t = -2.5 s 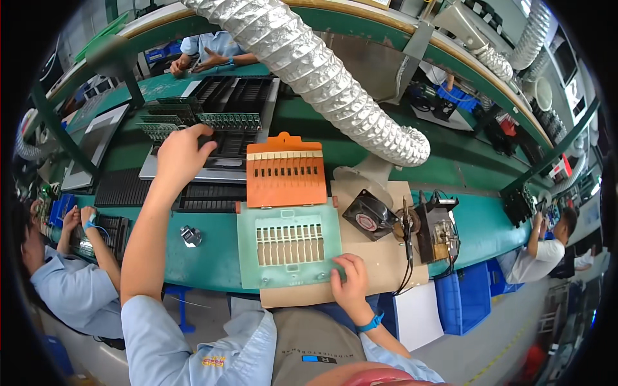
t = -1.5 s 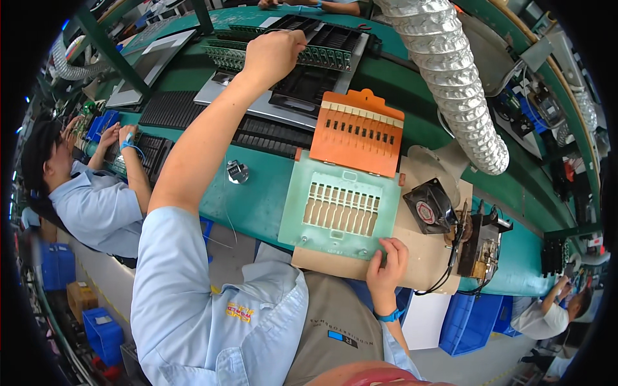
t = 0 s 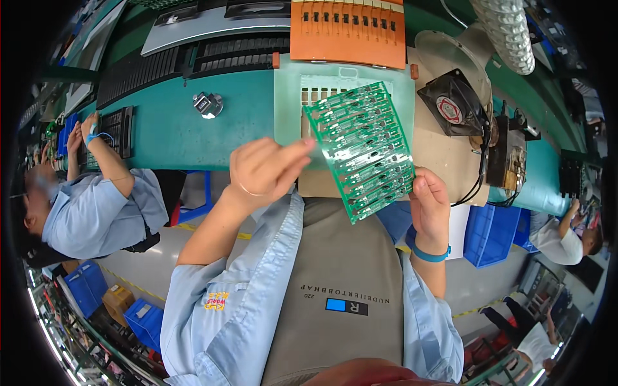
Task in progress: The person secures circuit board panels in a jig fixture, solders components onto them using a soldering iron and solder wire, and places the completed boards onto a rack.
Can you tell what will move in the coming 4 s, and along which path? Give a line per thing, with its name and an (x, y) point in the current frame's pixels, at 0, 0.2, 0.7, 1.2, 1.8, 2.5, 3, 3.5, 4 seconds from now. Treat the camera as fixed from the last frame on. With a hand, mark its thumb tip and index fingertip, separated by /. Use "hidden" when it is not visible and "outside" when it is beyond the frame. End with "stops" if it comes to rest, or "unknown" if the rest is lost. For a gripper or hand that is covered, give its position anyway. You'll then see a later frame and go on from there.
green circuit board panel: (359, 151) (371, 135) (346, 123) (348, 116) (353, 129) (370, 122) (356, 114) stops
thin solder wire: (248, 191) (264, 159) (269, 141) (268, 118) (275, 92) (273, 109) (272, 118) stops
left hand: (299, 156)/(308, 151) (309, 152)/(315, 140) (310, 141)/(310, 141) (308, 124)/(314, 125) (315, 106)/(316, 112) (289, 89)/(295, 85) (296, 123)/(299, 105) (299, 121)/(303, 98) (298, 124)/(302, 99)
right hand: (416, 180)/(401, 176) (422, 167)/(408, 163) (389, 160)/(382, 163) (378, 170)/(376, 173) (417, 146)/(406, 145) (417, 154)/(406, 151) (407, 148)/(397, 144) (399, 154)/(399, 146) (392, 154)/(399, 142)

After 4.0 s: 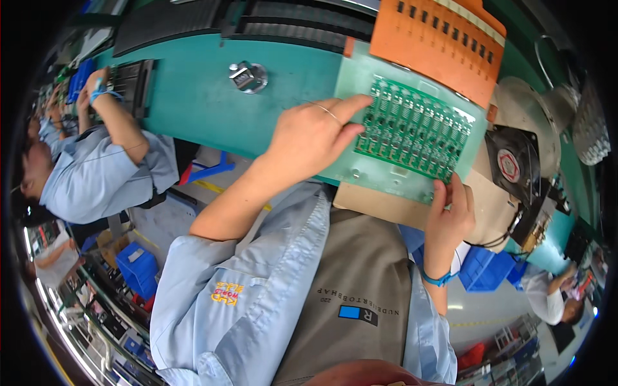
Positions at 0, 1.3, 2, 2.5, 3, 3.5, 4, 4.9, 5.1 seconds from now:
thin solder wire: (328, 112) (325, 111) (332, 109) (335, 108) (335, 109) (338, 109) (323, 107) (328, 69) (323, 72)
left hand: (351, 125)/(365, 99) (351, 129)/(364, 102) (354, 126)/(371, 102) (356, 128)/(371, 103) (354, 128)/(368, 105) (355, 127)/(371, 101) (342, 123)/(359, 98) (363, 103)/(350, 101) (359, 105)/(346, 104)
right hand: (436, 183)/(447, 174) (445, 153)/(448, 145) (433, 147)/(433, 140) (418, 142)/(415, 132) (397, 137)/(394, 125) (396, 134)/(391, 125) (409, 136)/(403, 128) (441, 190)/(442, 184) (440, 190)/(439, 184)

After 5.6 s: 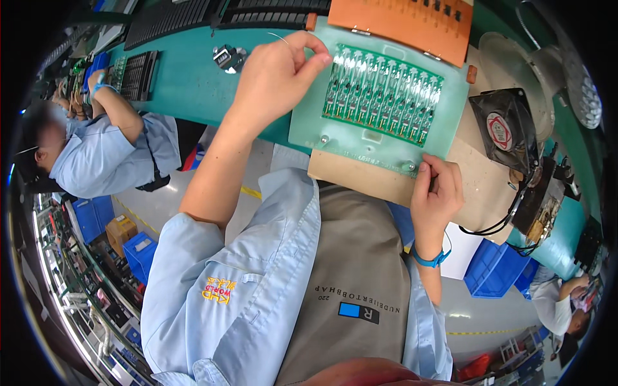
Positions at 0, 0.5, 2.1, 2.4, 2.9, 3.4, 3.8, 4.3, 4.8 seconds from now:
green jig with orange hinged lid: (380, 96) (378, 94) (381, 96) (381, 98) (391, 98) (392, 90) (398, 95) (401, 97) (394, 93)
thin solder wire: (284, 41) outside hidden (325, 106) (353, 102) hidden hidden hidden (309, 87)
left hand: (323, 60)/(316, 57) outside (335, 139)/(343, 125) (341, 135)/(342, 126) (352, 137)/(350, 130) (328, 115)/(326, 107) (331, 117)/(332, 110) (327, 119)/(329, 111) (323, 112)/(328, 104)
right hand: (426, 166)/(426, 158) (419, 166)/(420, 158) (422, 169)/(425, 170) (414, 175)/(418, 170) (413, 163)/(415, 155) (371, 154)/(371, 143) (337, 141)/(335, 132) (339, 134)/(336, 129) (343, 132)/(343, 123)

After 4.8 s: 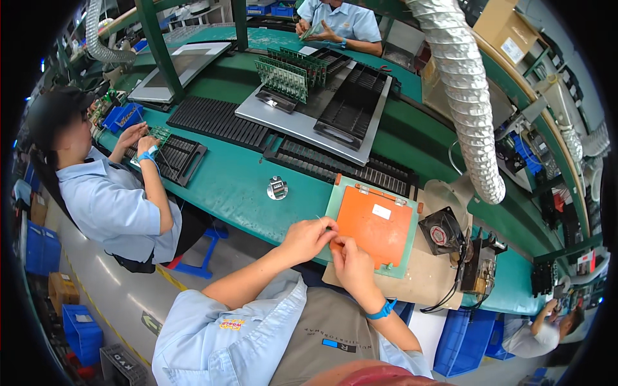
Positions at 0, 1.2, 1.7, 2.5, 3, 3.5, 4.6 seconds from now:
green circuit board panel: hidden hidden hidden (375, 252) (371, 238) (373, 234) (379, 232)
green jig with orange hinged lid: (372, 226) (371, 231) (370, 230) (379, 262) (372, 241) (374, 235) (376, 235)
thin solder wire: (322, 220) hidden (312, 206) (287, 287) (298, 251) (305, 227) (360, 271)
left hand: (329, 238)/(333, 233) (324, 222)/(323, 205) (332, 218)/(339, 203) (330, 284)/(349, 291) (334, 276)/(350, 269) (322, 238)/(326, 234) (361, 279)/(373, 261)
right hand: (342, 252)/(343, 245) (403, 261)/(411, 246) (400, 267)/(412, 251) (440, 262)/(422, 239) (424, 250)/(402, 237) (417, 242)/(409, 234) (373, 289)/(376, 276)

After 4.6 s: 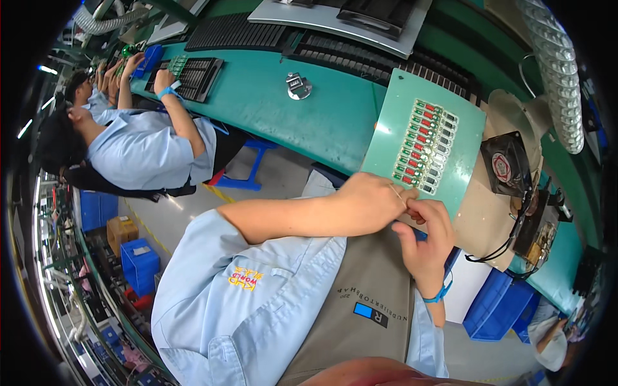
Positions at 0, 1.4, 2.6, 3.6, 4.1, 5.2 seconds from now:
thin solder wire: (397, 194) (374, 169) (373, 146) (400, 69) (410, 76) (415, 73)
black soldering iron: (524, 207) hidden (533, 246) (468, 167) (453, 150) (450, 142)
left hand: (398, 204)/(414, 184) (387, 187)/(395, 181) (380, 161)/(388, 158) (411, 84)/(419, 79) (426, 91)/(430, 84) (425, 88)/(429, 79)
right hand: (406, 221)/(412, 205) (455, 308)/(443, 324) (511, 280)/(524, 264) (446, 203)/(470, 195) (432, 193)/(455, 179) (432, 187)/(454, 172)

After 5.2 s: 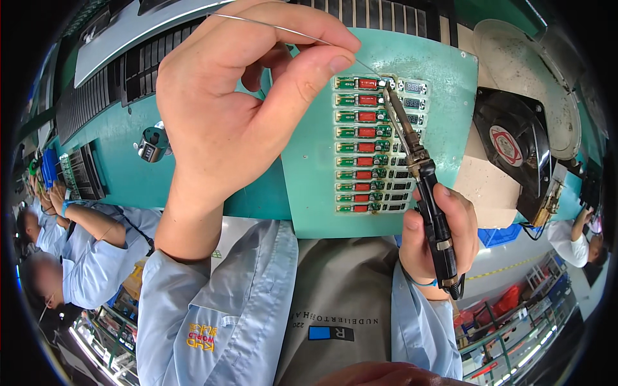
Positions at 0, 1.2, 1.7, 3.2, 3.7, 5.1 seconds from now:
thin solder wire: (304, 36) hidden (304, 35) hidden (310, 56) (316, 81)
black soldering iron: (425, 179) (427, 174) (437, 179) (423, 188) (423, 188) (422, 199)
right hand: (401, 209)/(434, 187) (408, 211)/(438, 185) (409, 222)/(447, 200) (401, 226)/(435, 203) (401, 229)/(435, 207) (401, 234)/(431, 213)

